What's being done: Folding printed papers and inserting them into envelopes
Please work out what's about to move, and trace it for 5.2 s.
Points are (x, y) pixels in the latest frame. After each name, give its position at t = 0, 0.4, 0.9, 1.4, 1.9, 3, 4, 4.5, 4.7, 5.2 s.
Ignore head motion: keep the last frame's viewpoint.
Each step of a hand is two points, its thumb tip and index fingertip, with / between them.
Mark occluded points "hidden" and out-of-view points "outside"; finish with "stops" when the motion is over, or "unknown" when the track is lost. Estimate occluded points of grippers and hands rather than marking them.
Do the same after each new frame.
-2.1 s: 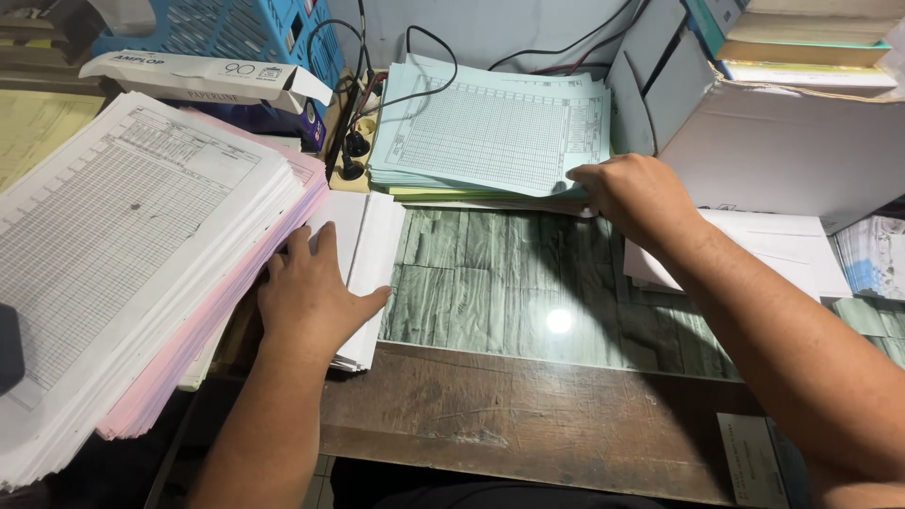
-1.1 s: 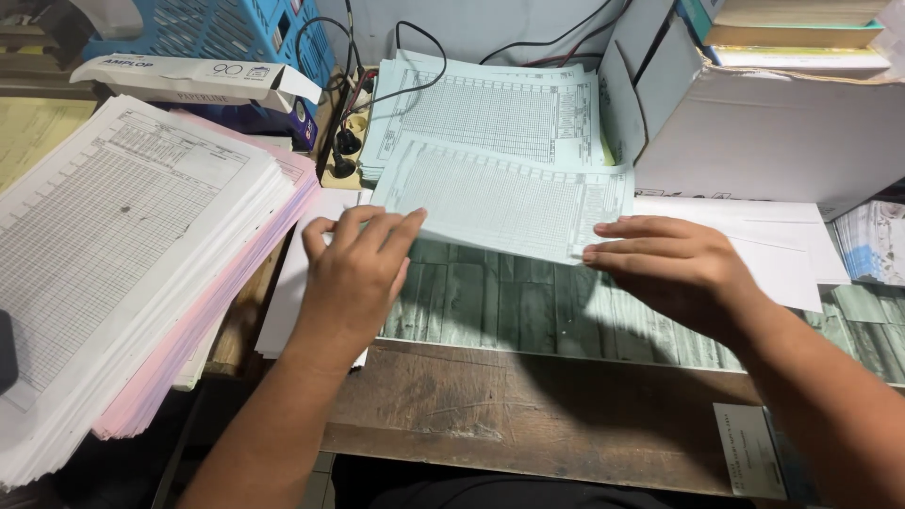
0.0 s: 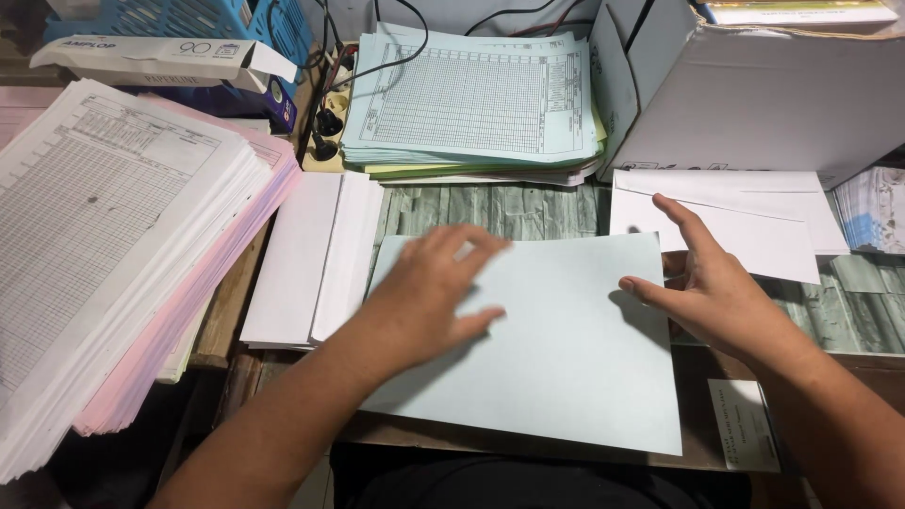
light blue printed form sheet: (523, 339) (521, 326) (513, 327) (496, 324) stops
left hand: (500, 317)/(509, 245) (528, 374)/(555, 306) (530, 374)/(540, 286) (527, 372)/(526, 268) (544, 373)/(534, 265) (546, 372)/(537, 269) (547, 406)/(536, 265) stops
right hand: (626, 285)/(652, 194) (662, 259)/(649, 202) (596, 320)/(582, 312) (567, 326)/(567, 301) (557, 332)/(555, 302) (552, 352)/(546, 296) (551, 359)/(544, 293) stops

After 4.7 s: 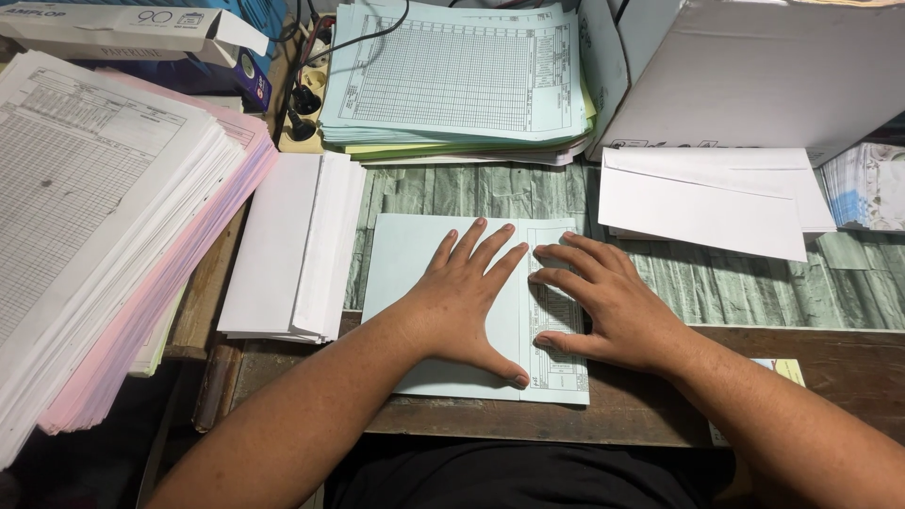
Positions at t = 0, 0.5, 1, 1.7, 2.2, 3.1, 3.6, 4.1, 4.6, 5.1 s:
light blue printed form sheet: (481, 308) (480, 309) (479, 310) (480, 309) (478, 309) (479, 307) (478, 307) (478, 307) (487, 296) (532, 275)
left hand: (534, 387)/(522, 247) (530, 390)/(520, 246) (530, 389)/(520, 246) (529, 389)/(518, 249) (529, 389)/(518, 249) (519, 389)/(520, 244) (519, 391)/(520, 243) (520, 388)/(522, 239) (526, 371)/(512, 210) (351, 277)/(323, 105)
right hand: (537, 341)/(531, 275) (533, 345)/(527, 277) (533, 344)/(527, 278) (534, 344)/(525, 275) (546, 366)/(547, 269) (536, 305)/(560, 224) (611, 495)/(575, 411) (549, 339)/(544, 244) (564, 295)/(576, 221) (620, 299)/(617, 295)

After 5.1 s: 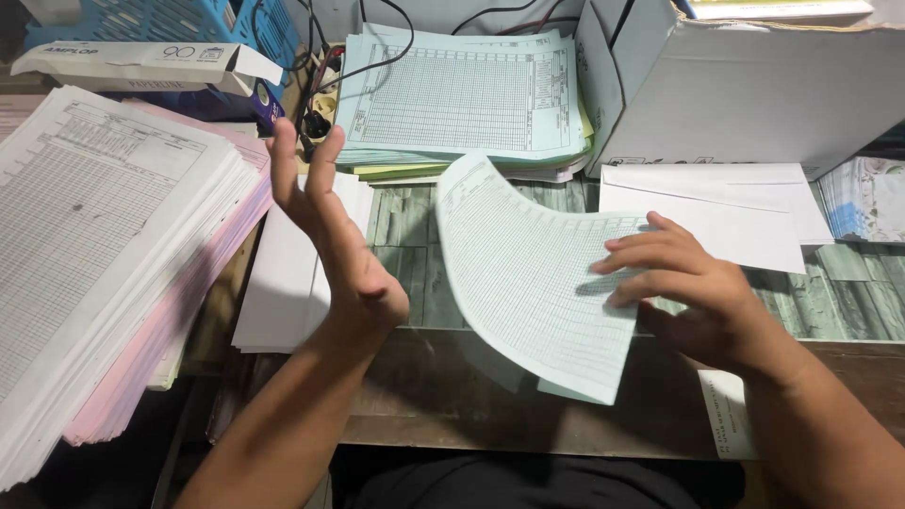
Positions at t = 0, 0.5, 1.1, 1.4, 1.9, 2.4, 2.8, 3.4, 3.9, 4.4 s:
light blue printed form sheet: (534, 290) (537, 302) (516, 309) (504, 310) (493, 307) (492, 307) (494, 314) (500, 319) (496, 312) (487, 312)
left hand: (363, 294)/(336, 134) (509, 344)/(522, 286) (508, 341)/(516, 275) (515, 326)/(518, 256) (507, 346)/(506, 255) (498, 317)/(499, 259) (510, 287)/(497, 222) (520, 325)/(505, 235) (515, 347)/(506, 248) (503, 339)/(502, 259)
right hand: (620, 312)/(618, 308) (610, 302)/(606, 290) (565, 324)/(556, 305) (551, 337)/(539, 303) (546, 339)/(544, 285) (550, 335)/(546, 286) (550, 327)/(543, 275) (554, 322)/(540, 280) (541, 347)/(537, 287) (544, 343)/(539, 280)

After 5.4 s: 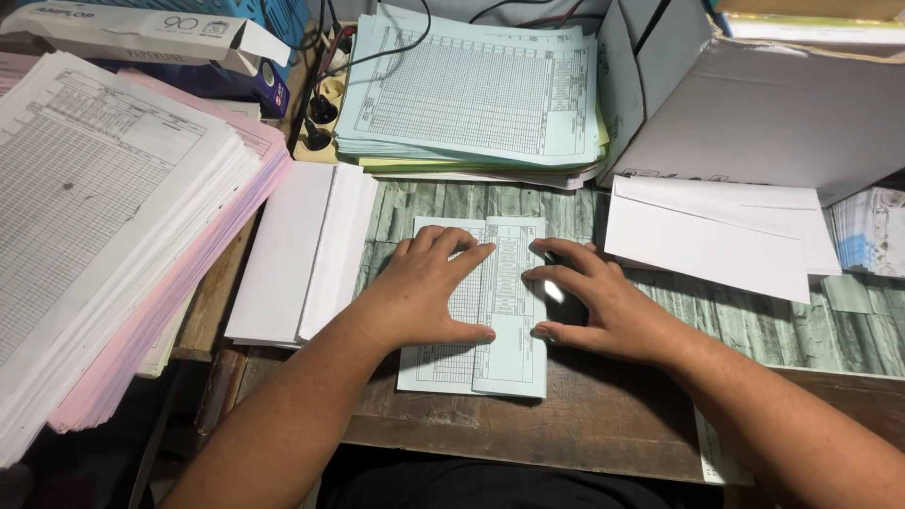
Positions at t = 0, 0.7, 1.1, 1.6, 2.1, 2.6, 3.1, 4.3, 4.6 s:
light blue printed form sheet: (478, 305) (480, 307) (482, 308) (483, 308) (498, 308) (502, 312) (498, 310) (493, 321) (489, 303)
left hand: (491, 336)/(490, 252) (492, 341)/(485, 259) (499, 344)/(488, 256) (462, 285)/(478, 232) (490, 315)/(509, 312) (485, 309)/(518, 314) (485, 306)/(521, 306) (494, 290)/(503, 251) (501, 325)/(508, 259)
right hand: (534, 333)/(525, 280) (540, 336)/(531, 285) (539, 337)/(533, 265) (553, 326)/(537, 262) (557, 315)/(550, 260) (562, 305)/(549, 280) (543, 352)/(534, 246) (537, 362)/(532, 276) (542, 334)/(543, 267)

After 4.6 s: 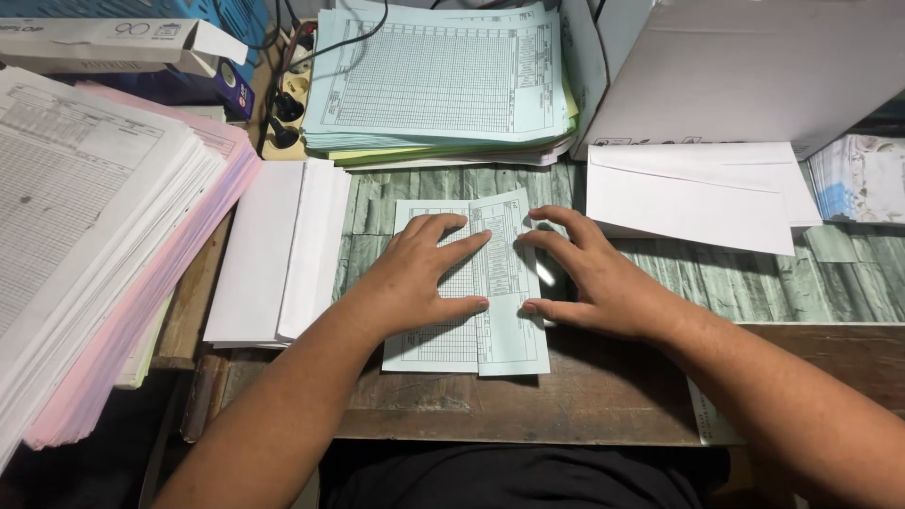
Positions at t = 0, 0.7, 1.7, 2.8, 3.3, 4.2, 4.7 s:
left hand: (483, 304)/(486, 238) (475, 313)/(474, 241) (476, 313)/(472, 239) (482, 376)/(472, 235) (483, 375)/(472, 234) (475, 375)/(475, 227) (482, 378)/(470, 233)
right hand: (526, 310)/(521, 243) (521, 308)/(517, 237) (517, 316)/(515, 232) (518, 324)/(517, 234) (519, 332)/(516, 232) (539, 487)/(531, 347) (475, 299)/(499, 211)

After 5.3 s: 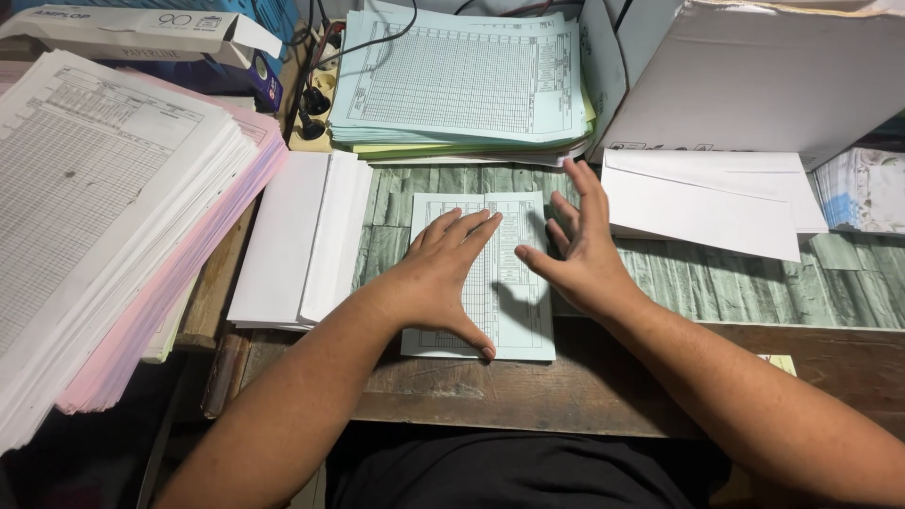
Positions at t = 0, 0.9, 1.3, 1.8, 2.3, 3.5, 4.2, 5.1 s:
light blue printed form sheet: (479, 276) (512, 295) (500, 300) (504, 304) (512, 298) (527, 299) stops
left hand: (498, 367)/(494, 220) (434, 183)/(448, 198) (478, 243)/(442, 193) (499, 278)/(529, 245) (477, 233)/(450, 163) (533, 312)/(540, 261) stops
right hand: (517, 253)/(566, 159) (582, 310)/(579, 307) (551, 315)/(543, 283) (562, 316)/(549, 281) (565, 318)/(549, 284) (563, 323)/(567, 231) (564, 326)/(563, 243) (563, 327)/(563, 250)

